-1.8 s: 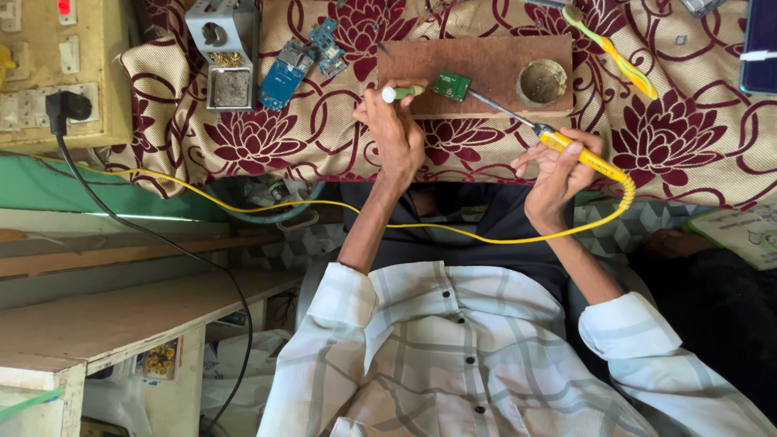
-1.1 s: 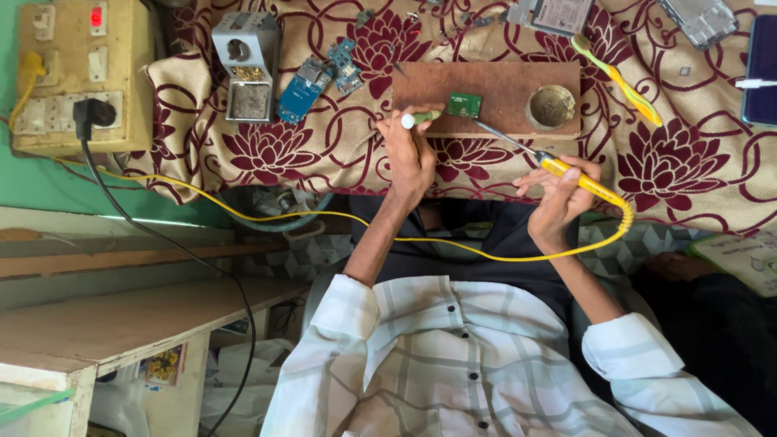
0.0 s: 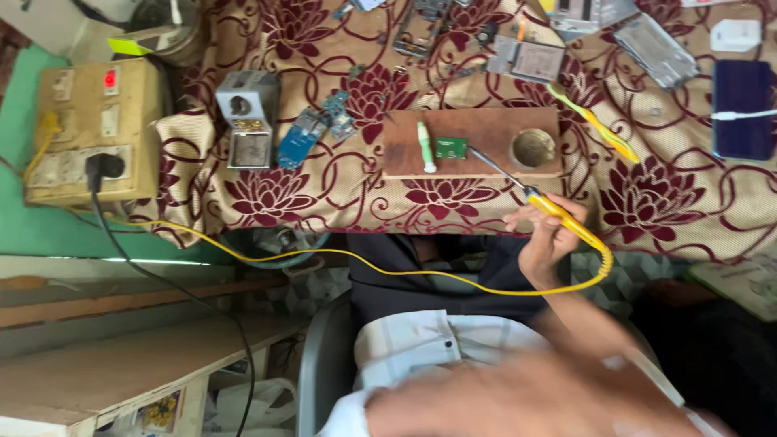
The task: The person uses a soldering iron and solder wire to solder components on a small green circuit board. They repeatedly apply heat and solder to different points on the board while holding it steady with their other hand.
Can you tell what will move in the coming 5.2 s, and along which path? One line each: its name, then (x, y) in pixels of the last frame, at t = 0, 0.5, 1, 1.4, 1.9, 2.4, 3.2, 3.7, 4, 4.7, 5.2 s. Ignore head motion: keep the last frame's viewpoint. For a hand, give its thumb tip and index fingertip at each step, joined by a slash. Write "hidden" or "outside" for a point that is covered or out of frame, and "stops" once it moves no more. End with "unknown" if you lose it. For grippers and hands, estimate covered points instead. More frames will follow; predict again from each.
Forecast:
green screwdriver with white cap: (424, 138) (424, 138) (424, 138) (424, 138) (402, 158) (401, 152) (392, 157) stops
small green circuit board: (452, 148) (452, 148) (452, 148) (452, 148) (452, 148) (455, 147) (450, 166) stops
left hand: (480, 305)/(499, 282) (492, 369)/(513, 349) (513, 346)/(530, 328) (419, 194)/(448, 156) (402, 160)/(410, 152) (380, 153)/(393, 147) (370, 156)/(385, 150) (367, 151)/(383, 146) (375, 153)/(388, 151) stops
right hand: (553, 221)/(552, 199) (551, 217)/(549, 200) (532, 213)/(544, 204) (548, 201)/(557, 189) (547, 201)/(547, 189) (554, 201)/(547, 193) (569, 196)/(556, 191) (547, 200)/(539, 194) (550, 199)/(542, 196) (545, 199)/(537, 197) (556, 200)/(547, 196)

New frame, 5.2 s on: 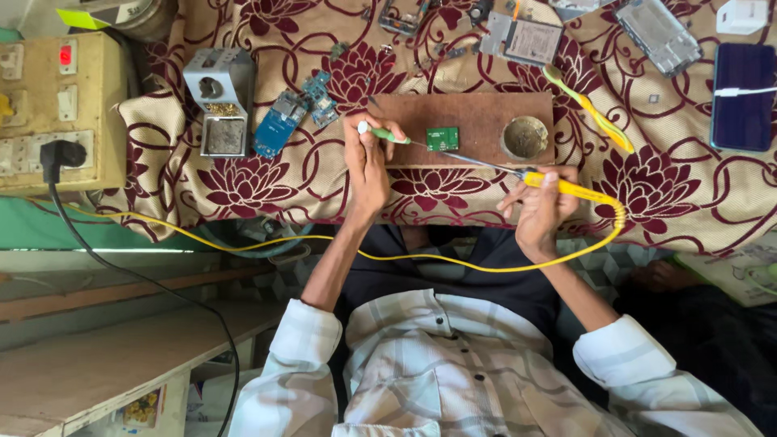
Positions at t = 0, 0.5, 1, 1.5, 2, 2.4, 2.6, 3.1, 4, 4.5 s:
yellow soldering iron: (537, 180) (550, 193) (555, 176) stops
left hand: (363, 130)/(379, 127) (385, 135)/(381, 115) (381, 139)/(372, 114) (385, 141)/(374, 116) stops
right hand: (554, 178)/(545, 174) (545, 194)/(554, 180) (576, 168)/(565, 164) (571, 173)/(559, 171) (575, 175)/(563, 172) (575, 174)/(563, 171) (574, 175)/(563, 172) (574, 173)/(563, 174) (570, 173)/(562, 173) (564, 172)/(562, 179)

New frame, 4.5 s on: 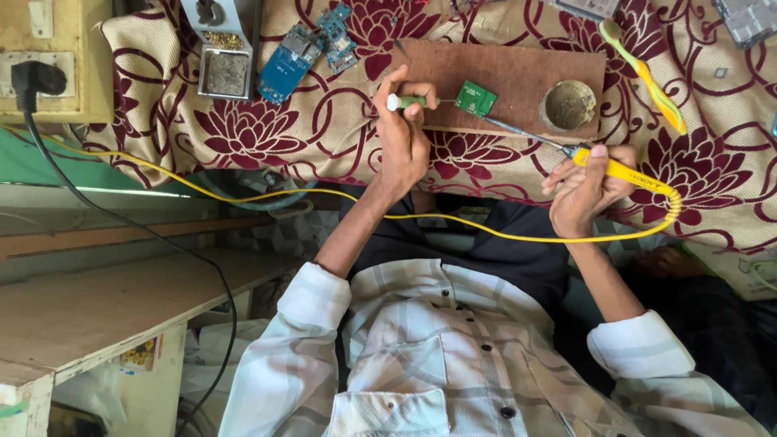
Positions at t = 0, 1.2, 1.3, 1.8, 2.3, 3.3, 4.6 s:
yellow soldering iron: (585, 157) (571, 172) (570, 171) (580, 148) (572, 155) (565, 153) (677, 149)
right hand: (601, 149)/(596, 157) (581, 168)/(581, 171) (580, 164)/(582, 169) (591, 137)/(593, 149) (574, 140)/(574, 160) (574, 136)/(570, 171) (683, 137)/(677, 159)

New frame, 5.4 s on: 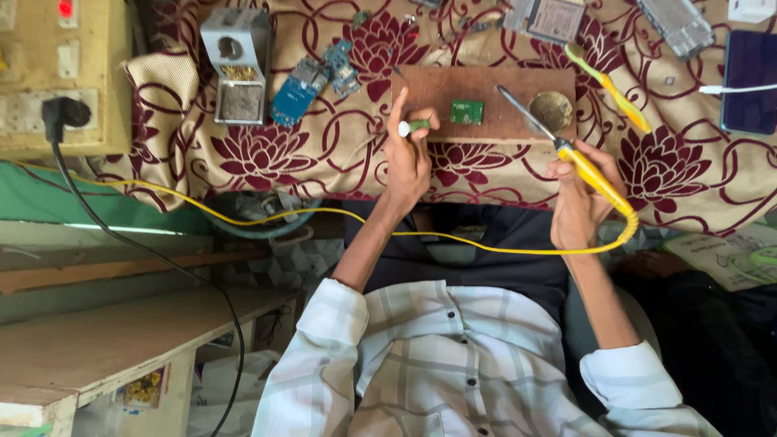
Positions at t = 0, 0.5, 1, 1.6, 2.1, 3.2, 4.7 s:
yellow soldering iron: (571, 155) (562, 156) (555, 155) stops
left hand: (416, 130)/(403, 93) (416, 136)/(404, 101) (417, 135)/(401, 105) (413, 133)/(392, 101) (411, 135)/(393, 106) (417, 136)/(397, 104) (418, 136)/(401, 105)
right hand: (563, 164)/(577, 146) (573, 151)/(563, 148) (562, 152)/(556, 146) (562, 154)/(550, 150) (561, 151)/(550, 147) (563, 151)/(552, 152) (560, 150)/(553, 156)

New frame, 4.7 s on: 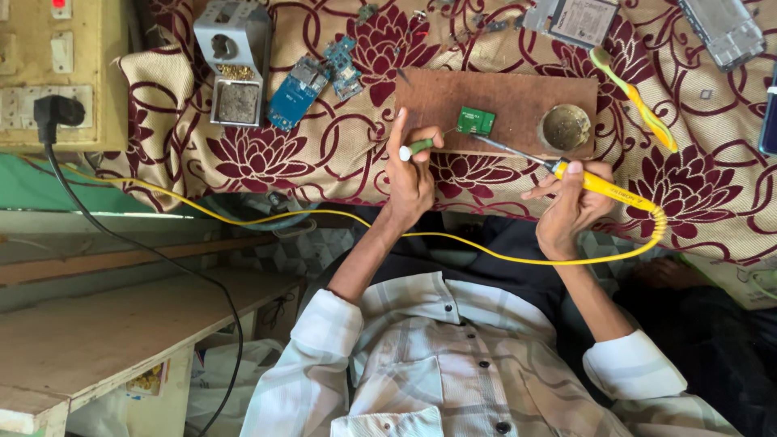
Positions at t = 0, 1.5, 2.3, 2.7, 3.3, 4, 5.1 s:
yellow soldering iron: (571, 172) (578, 189) (575, 186) (579, 190) (578, 182) (579, 180) (664, 181)
green screwdriver with white cap: (420, 146) (411, 137) (422, 145) (418, 125) (437, 130) (424, 136) (430, 139)
left hand: (421, 144)/(402, 113) (411, 142)/(409, 128) (423, 153)/(417, 140) (414, 127)/(414, 122) (435, 131)/(433, 124) (417, 142)/(418, 132) (429, 143)/(428, 135)
right hand: (576, 166)/(567, 169) (586, 187)/(582, 178) (574, 184)/(575, 176) (577, 186)/(575, 182) (574, 183)/(577, 174) (575, 187)/(581, 168) (670, 167)/(664, 177)

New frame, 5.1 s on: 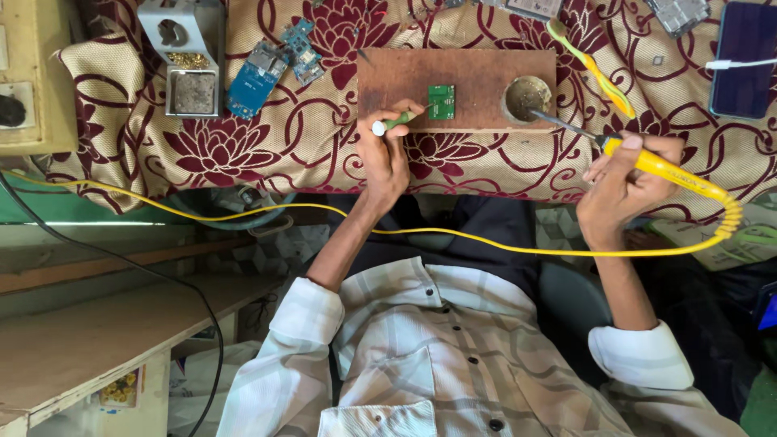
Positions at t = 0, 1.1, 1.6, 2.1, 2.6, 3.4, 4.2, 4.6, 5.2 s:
yellow soldering iron: (626, 151) (560, 148) (553, 145) (550, 147) (550, 147) (549, 150) (538, 158) (530, 158) (519, 150)
right hand: (632, 136)/(627, 147) (578, 142)/(564, 138) (565, 141)/(552, 137) (561, 143)/(549, 138) (562, 144)/(552, 144) (556, 144)/(548, 144) (540, 152)/(541, 156) (525, 145)/(530, 154) (507, 131)/(519, 151)

